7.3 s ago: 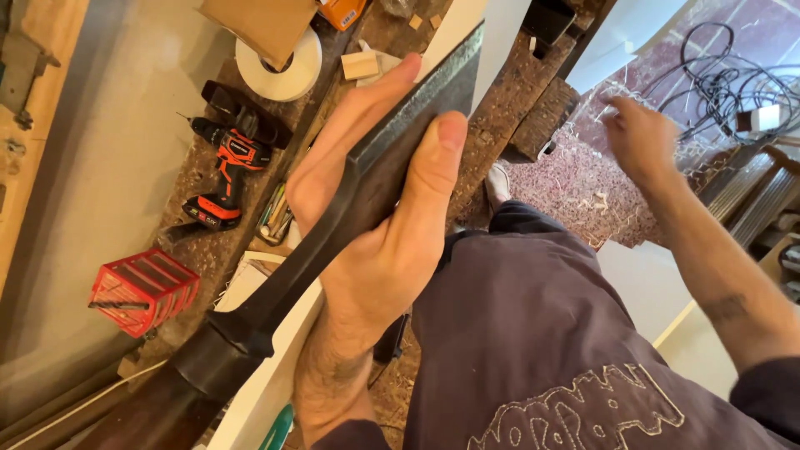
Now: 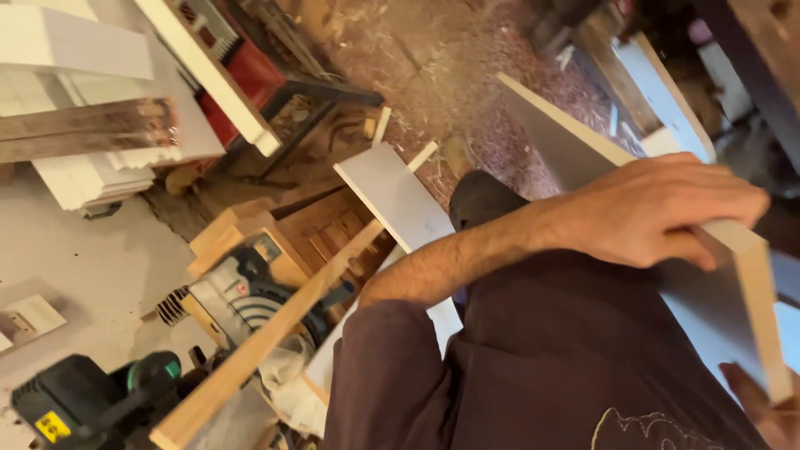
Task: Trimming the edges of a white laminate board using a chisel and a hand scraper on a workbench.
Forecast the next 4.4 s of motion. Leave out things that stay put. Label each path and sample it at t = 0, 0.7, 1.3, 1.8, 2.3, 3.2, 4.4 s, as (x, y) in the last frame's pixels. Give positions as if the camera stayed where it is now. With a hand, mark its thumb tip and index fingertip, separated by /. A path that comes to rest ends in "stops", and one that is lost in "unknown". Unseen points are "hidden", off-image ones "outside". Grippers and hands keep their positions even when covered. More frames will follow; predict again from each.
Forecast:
white laminate board with bare brown edge: (662, 238) (508, 98) (515, 63) (504, 64) (512, 59) (520, 18) (520, 18)
white laminate board with white edge banding: (398, 206) (398, 206) (398, 206) (398, 206) (398, 206) (398, 206) (419, 231)
left hand: (722, 277)/(727, 245) outside outside outside outside outside (505, 133)/(500, 132)
right hand: (728, 366)/(756, 360) (537, 79)/(535, 54) outside outside outside (483, 175)/(487, 188) (445, 256)/(440, 265)

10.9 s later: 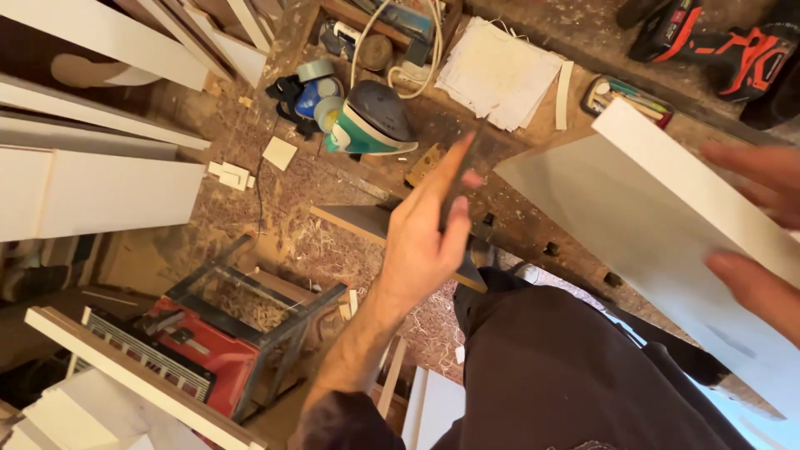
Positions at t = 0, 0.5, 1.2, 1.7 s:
large wooden-handled chisel: (452, 200) (506, 224) (444, 286) (462, 287)
left hand: (462, 199)/(465, 150) (500, 241)/(568, 129) (505, 241)/(561, 113) (536, 221)/(602, 100)

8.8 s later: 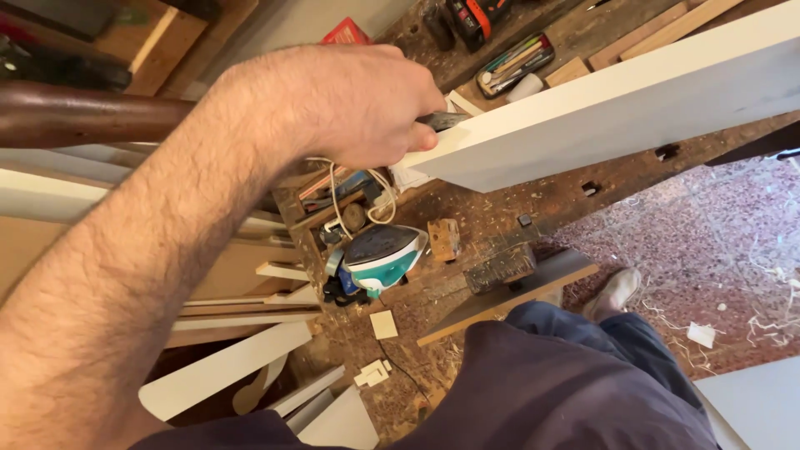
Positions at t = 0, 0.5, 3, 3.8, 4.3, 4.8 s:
large wooden-handled chisel: (212, 121) (308, 52) outside hidden hidden hidden
left hand: (435, 140)/(406, 139) (548, 105)/(524, 103) outside unknown

